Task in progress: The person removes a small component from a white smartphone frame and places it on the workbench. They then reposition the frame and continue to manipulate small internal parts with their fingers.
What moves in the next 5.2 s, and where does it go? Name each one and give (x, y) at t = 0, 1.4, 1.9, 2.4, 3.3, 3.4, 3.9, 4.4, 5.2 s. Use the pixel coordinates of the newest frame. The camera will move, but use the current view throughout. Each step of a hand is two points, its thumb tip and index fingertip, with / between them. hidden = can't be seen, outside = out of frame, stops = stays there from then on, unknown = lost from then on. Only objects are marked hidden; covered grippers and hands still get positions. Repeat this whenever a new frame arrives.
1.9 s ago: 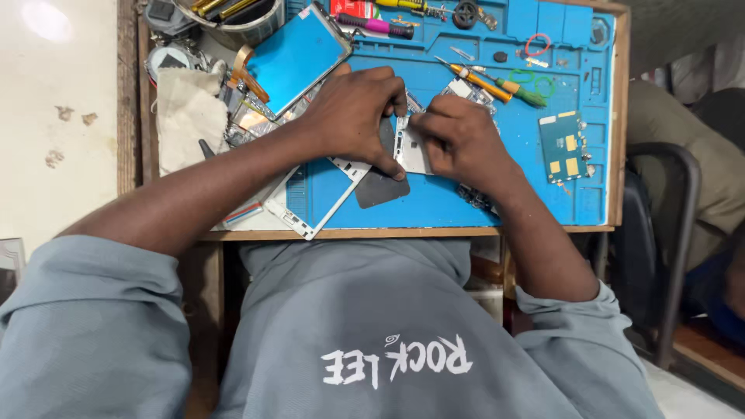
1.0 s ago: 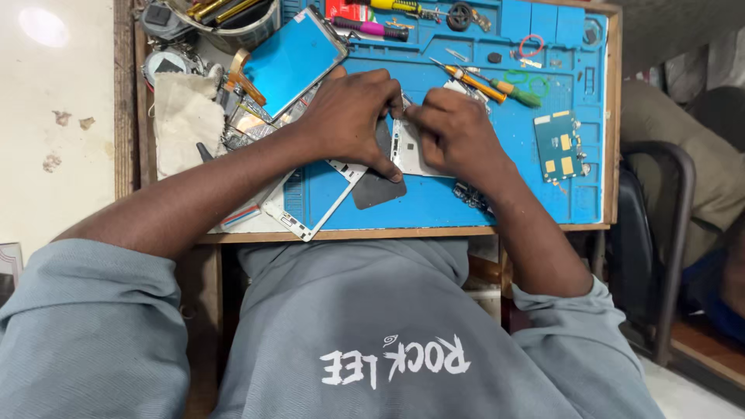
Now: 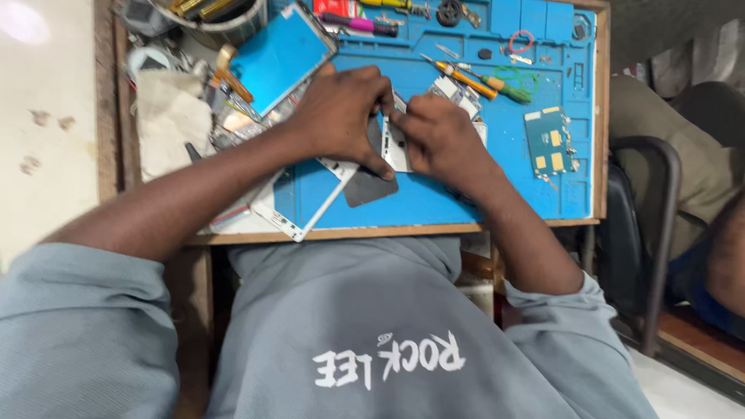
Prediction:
white smartphone frame with silver backplate: (403, 149) (411, 147) (409, 146) (408, 146) (407, 149) (406, 148) (412, 153) (415, 144) (422, 149)
thin metal tool: hidden hidden hidden hidden (408, 143) (406, 142) (404, 141) (409, 144) (431, 140)
left hand: (388, 179)/(383, 113) (389, 176)/(386, 110) (387, 173)/(386, 109) (386, 173)/(383, 111) (378, 177)/(383, 109) (377, 175)/(385, 105) (396, 152)/(396, 112) (378, 81)/(405, 52) (383, 172)/(422, 104)
right hand: (413, 137)/(393, 118) (423, 138)/(404, 127) (419, 135)/(403, 124) (423, 147)/(403, 136) (416, 151)/(407, 142) (415, 149)/(406, 140) (416, 147)/(407, 137) (415, 149)/(409, 140) (431, 150)/(429, 136)

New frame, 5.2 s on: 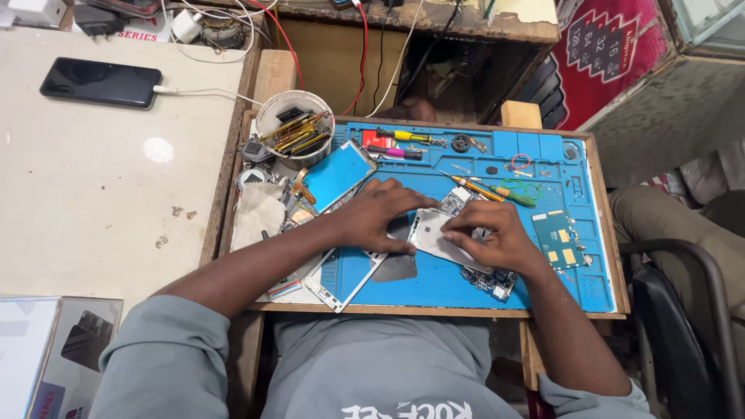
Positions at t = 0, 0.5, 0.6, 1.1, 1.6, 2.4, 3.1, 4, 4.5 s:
thin metal tool: (448, 230) (433, 231) (432, 232) (427, 229) (417, 227) hidden hidden hidden hidden
left hand: (410, 256)/(439, 204) (407, 254)/(438, 195) (405, 252)/(438, 197) (399, 251)/(435, 197) (386, 250)/(438, 196) (413, 231)/(413, 222) (411, 232)/(417, 217) (409, 230)/(419, 217) (408, 228)/(423, 212)
right hand: (449, 238)/(446, 227) (438, 238)/(435, 228) (437, 238)/(434, 228) (434, 233)/(426, 225) (421, 231)/(416, 221) (424, 244)/(418, 237) (428, 248)/(416, 239) (422, 243)/(416, 236) (420, 241)/(415, 233)

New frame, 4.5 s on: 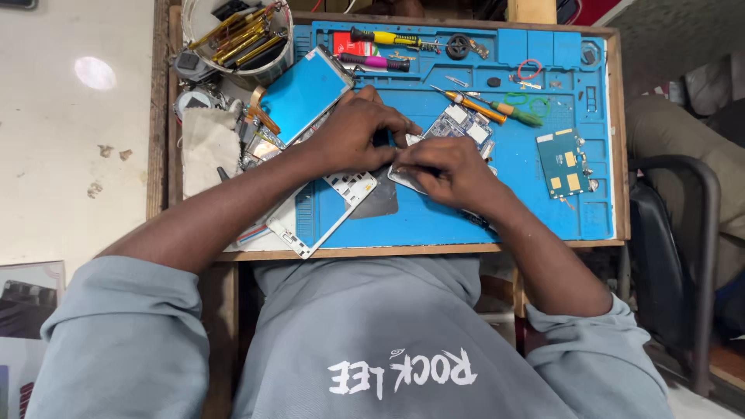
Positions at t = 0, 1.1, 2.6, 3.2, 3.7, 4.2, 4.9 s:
left hand: (393, 157)/(411, 137) (399, 160)/(407, 142) (399, 161)/(396, 153) (397, 161)/(397, 152) (397, 159)/(402, 146) (400, 160)/(396, 148) (400, 160)/(397, 150)

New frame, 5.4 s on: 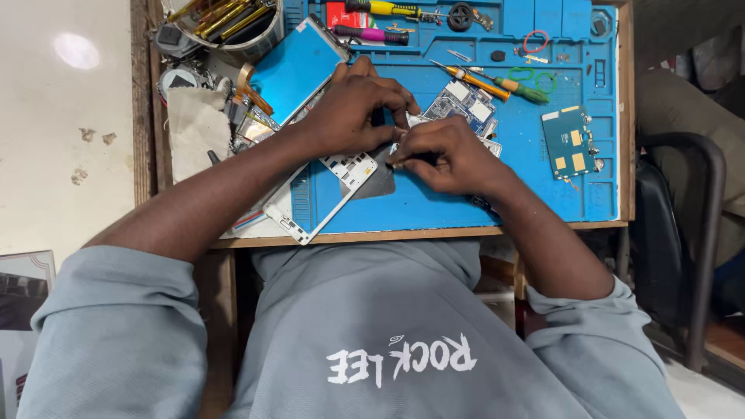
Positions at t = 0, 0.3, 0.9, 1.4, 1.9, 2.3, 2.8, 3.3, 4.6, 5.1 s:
white smartphone frame with silver backplate: (418, 151) (416, 151) (417, 151) (429, 155) (430, 143) (426, 124) (403, 126) (399, 133) (396, 137) (399, 139)
thin metal tool: hidden hidden hidden (409, 144) (448, 116) (499, 70) (456, 109) (449, 112) (463, 114) (462, 110)
left hand: (400, 143)/(398, 131) (400, 143)/(395, 131) (399, 142)/(395, 131) (402, 143)/(396, 130) (399, 134)/(405, 104) (392, 93)/(391, 59) (379, 75)/(387, 49) (385, 94)/(388, 86) (398, 114)/(393, 104) (394, 119)/(388, 109)
right hand: (411, 166)/(398, 159) (409, 163)/(401, 153) (404, 164)/(397, 154) (411, 160)/(403, 152) (438, 128)/(435, 119) (495, 77)/(491, 78) (455, 112)/(452, 103) (448, 117)/(445, 109) (463, 121)/(459, 111) (458, 118)/(457, 108)

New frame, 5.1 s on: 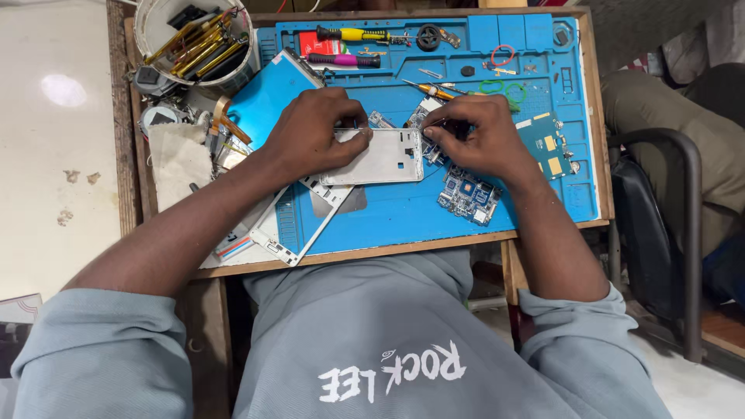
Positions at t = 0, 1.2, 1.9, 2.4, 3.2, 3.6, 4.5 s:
white smartphone frame with silver backplate: (374, 157) (372, 156) (379, 159) (434, 155) (413, 179) (403, 181) (403, 184)
thin metal tool: (432, 125) hidden (446, 98) (454, 89) (447, 101) (411, 130) (390, 143)
left hand: (367, 138)/(360, 128) (364, 135)/(355, 129) (367, 132)/(358, 127) (402, 169)/(406, 162) (374, 181)/(362, 150) (366, 193)/(348, 150) (372, 198)/(380, 137)
right hand: (429, 132)/(427, 122) (426, 139)/(410, 126) (447, 98)/(442, 89) (447, 99)/(447, 78) (440, 105)/(430, 96) (411, 133)/(411, 121) (413, 151)/(393, 138)

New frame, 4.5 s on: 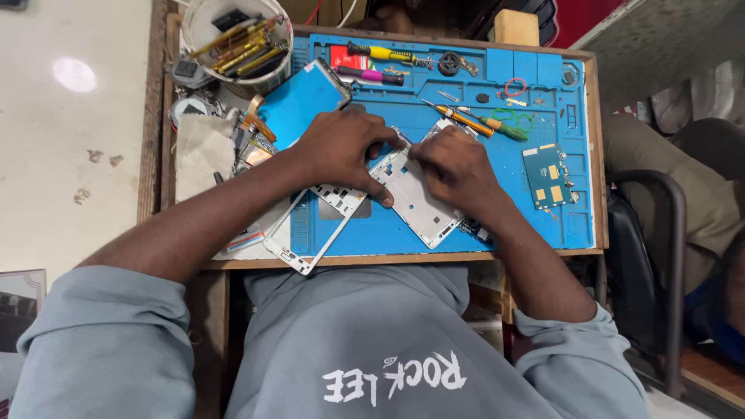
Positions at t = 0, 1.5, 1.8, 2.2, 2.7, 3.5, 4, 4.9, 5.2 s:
white smartphone frame with silver backplate: (417, 199) (415, 203) (415, 203) (414, 207) (413, 207) (397, 174) (419, 195) (398, 180) (395, 171)
right hand: (429, 168)/(411, 154) (415, 185)/(404, 177) (405, 188)/(399, 178) (399, 194)/(401, 184) (404, 193)/(401, 180) (405, 189)/(402, 178) (405, 159)/(408, 147) (407, 182)/(401, 176) (408, 192)/(398, 186)

